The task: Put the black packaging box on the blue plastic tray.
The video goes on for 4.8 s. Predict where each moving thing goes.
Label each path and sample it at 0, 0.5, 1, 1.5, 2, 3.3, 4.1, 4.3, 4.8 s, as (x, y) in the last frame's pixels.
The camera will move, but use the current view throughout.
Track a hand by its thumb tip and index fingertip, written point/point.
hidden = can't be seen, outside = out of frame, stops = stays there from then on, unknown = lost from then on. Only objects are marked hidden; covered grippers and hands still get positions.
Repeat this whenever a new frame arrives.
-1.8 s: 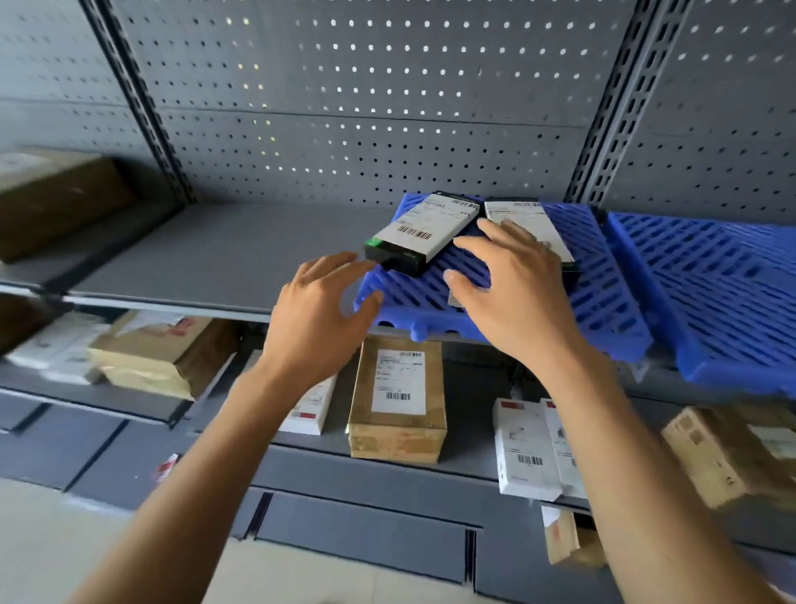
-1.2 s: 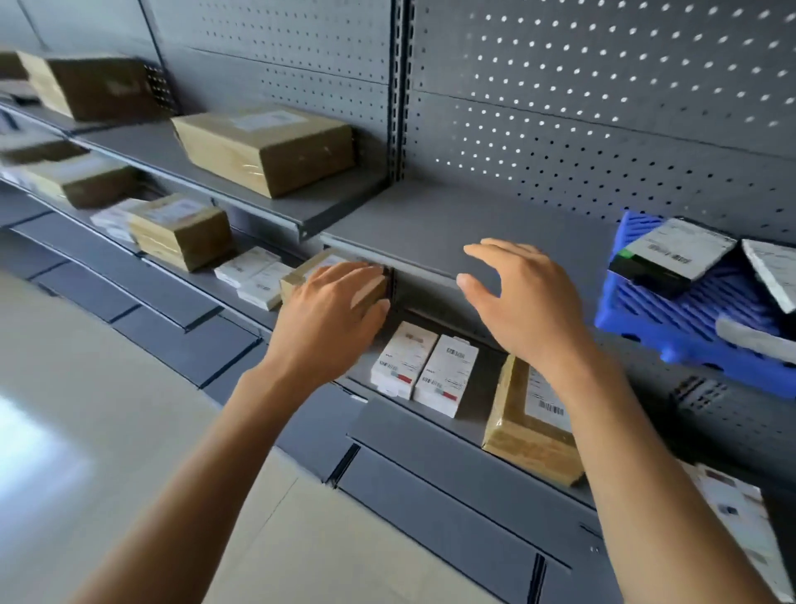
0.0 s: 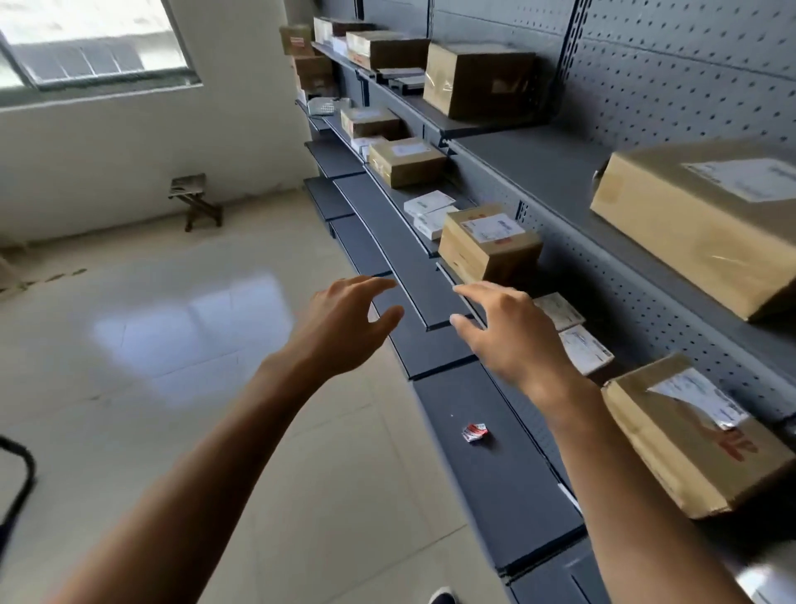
black box with white label and green mark: (400, 73) (400, 73) (400, 73) (400, 73) (400, 73) (400, 73) (377, 66) (371, 64) (344, 89)
black box with white label: (412, 83) (412, 83) (412, 83) (412, 83) (412, 83) (412, 83) (400, 84) (388, 89) (340, 124)
left hand: (402, 304)/(396, 277) (338, 230)/(334, 213) (283, 175)/(282, 166) (302, 134)/(301, 128) (328, 103)/(328, 100) (384, 75)/(395, 68) (354, 68)/(369, 65) (348, 65)/(365, 64) (319, 88)/(341, 90)
right hand: (455, 313)/(455, 283) (382, 234)/(380, 209) (323, 175)/(325, 161) (331, 130)/(334, 122) (353, 98)/(354, 93) (395, 78)/(406, 78) (376, 91)/(391, 84) (365, 94)/(379, 87) (316, 126)/(329, 121)

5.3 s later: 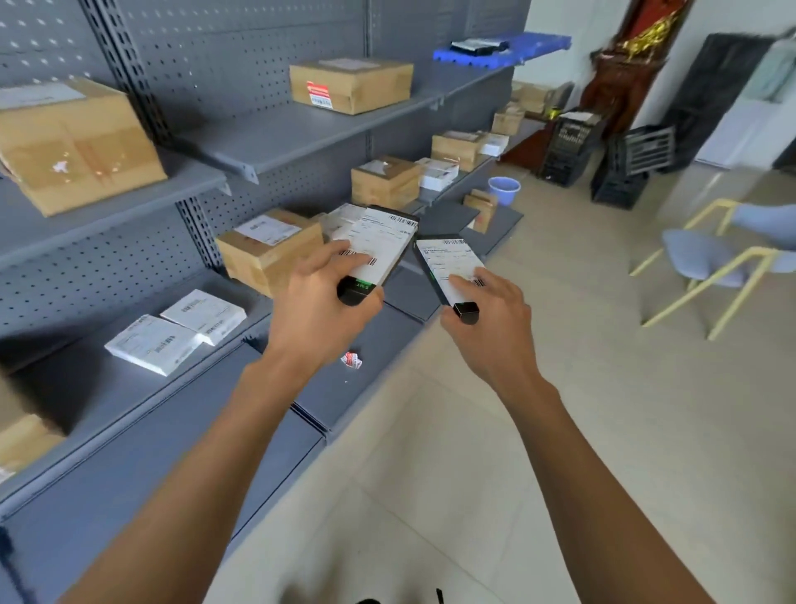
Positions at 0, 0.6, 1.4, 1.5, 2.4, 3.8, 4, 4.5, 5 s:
black box with white label and green mark: (376, 249) (458, 214) (575, 165) (595, 159) (580, 116) (523, 25) (510, 18) (495, 21) (504, 20)
black box with white label: (451, 271) (524, 232) (631, 181) (646, 173) (624, 123) (542, 34) (528, 27) (508, 24) (513, 21)
left hand: (377, 286)/(369, 256) (456, 241)/(448, 221) (564, 192)/(564, 177) (583, 185)/(583, 171) (573, 137)/(571, 128) (518, 40)/(507, 36) (506, 33)/(493, 30) (486, 42)/(477, 35) (487, 41)/(480, 33)
right hand: (449, 309)/(451, 279) (520, 260)/(525, 240) (618, 203)/(627, 191) (634, 195)/(642, 183) (617, 141)/(623, 131) (541, 47)/(541, 39) (524, 40)/(525, 32) (497, 39)/(497, 36) (499, 40)/(495, 33)

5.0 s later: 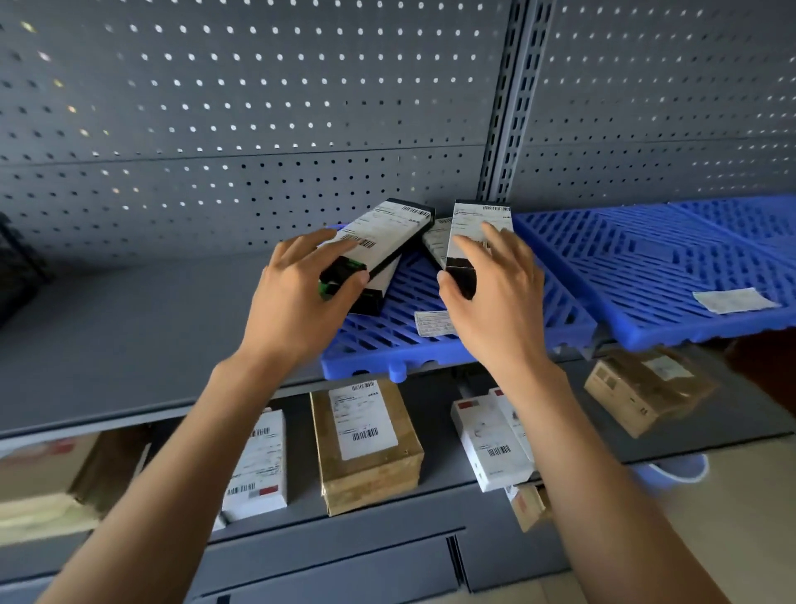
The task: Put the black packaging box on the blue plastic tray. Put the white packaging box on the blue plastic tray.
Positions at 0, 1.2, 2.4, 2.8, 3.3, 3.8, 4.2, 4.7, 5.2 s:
black box with white label and green mark: (377, 239) (275, 330) hidden hidden hidden hidden hidden hidden hidden
black box with white label: (479, 239) (419, 352) hidden hidden hidden hidden hidden hidden hidden
left hand: (358, 276)/(351, 242) outside unknown
right hand: (446, 272)/(461, 241) (145, 492)/(150, 441) outside outside unknown

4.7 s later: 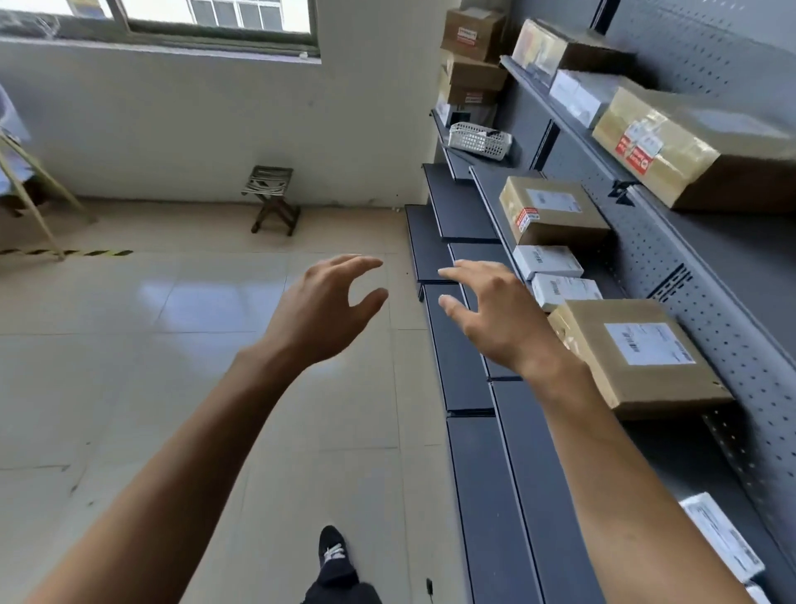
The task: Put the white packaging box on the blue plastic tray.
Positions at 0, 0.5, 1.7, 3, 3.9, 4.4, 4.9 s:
white box with barcode label: (577, 88) (577, 88) (577, 88) (577, 75) (553, 68) (539, 57) (512, 91)
white box with red-striped label: (592, 102) (592, 102) (592, 102) (587, 81) (565, 82) (543, 66) (493, 121)
left hand: (384, 287)/(381, 258) (405, 187)/(406, 171) (542, 65)/(552, 67) (571, 75)/(575, 88) (525, 90)/(553, 77) (510, 76)/(540, 64) (472, 107)/(510, 103)
right hand: (443, 297)/(441, 269) (445, 198)/(447, 184) (580, 81)/(596, 72) (575, 81)/(596, 87) (534, 103)/(571, 87) (511, 85)/(549, 72) (458, 132)/(492, 123)

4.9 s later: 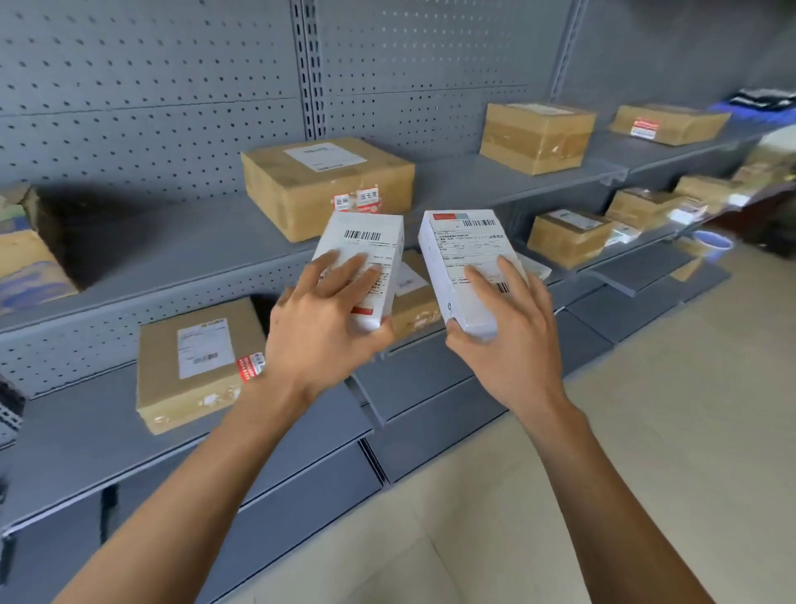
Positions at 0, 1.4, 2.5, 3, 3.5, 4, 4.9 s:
white box with barcode label: (357, 265) (733, 250) outside outside outside outside outside
white box with red-striped label: (471, 268) outside outside outside outside outside outside
left hand: (386, 316)/(375, 271) (745, 286)/(731, 260) outside outside outside outside outside
right hand: (453, 323)/(474, 270) (790, 318)/outside outside outside outside outside outside

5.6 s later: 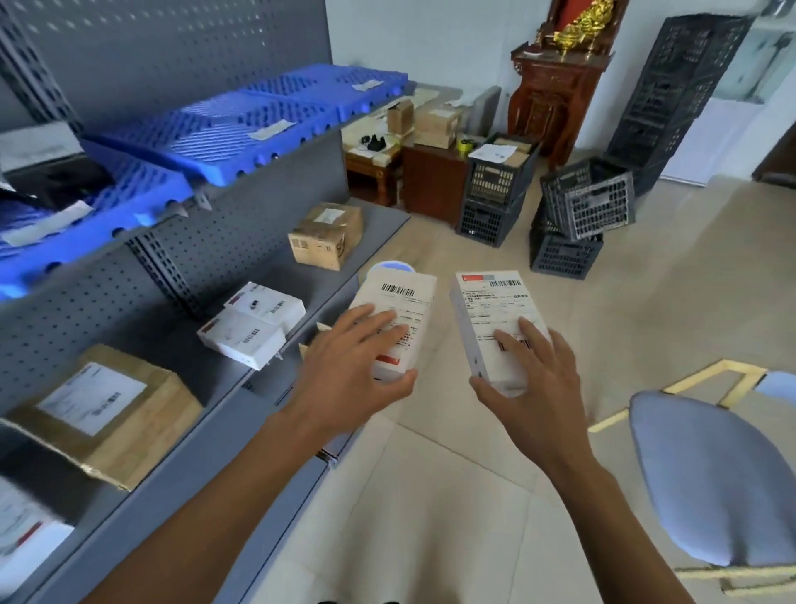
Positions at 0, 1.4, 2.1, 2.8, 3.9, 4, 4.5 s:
white box with barcode label: (391, 320) (204, 72) (182, 91) (188, 95) (188, 107) (188, 107) hidden
white box with red-striped label: (500, 328) (284, 52) (254, 66) (262, 67) (262, 84) (262, 84) hidden
left hand: (412, 371)/(399, 328) (237, 93)/(209, 74) (217, 106)/(194, 107) (207, 116)/(187, 104) (248, 257)/(238, 253) (258, 281)/(249, 280) (284, 324)/(274, 321)
right hand: (474, 382)/(500, 337) (289, 97)/(285, 63) (243, 99)/(242, 82) (257, 104)/(246, 86) (305, 249)/(288, 233) (314, 269)/(299, 256) (324, 311)/(309, 302)

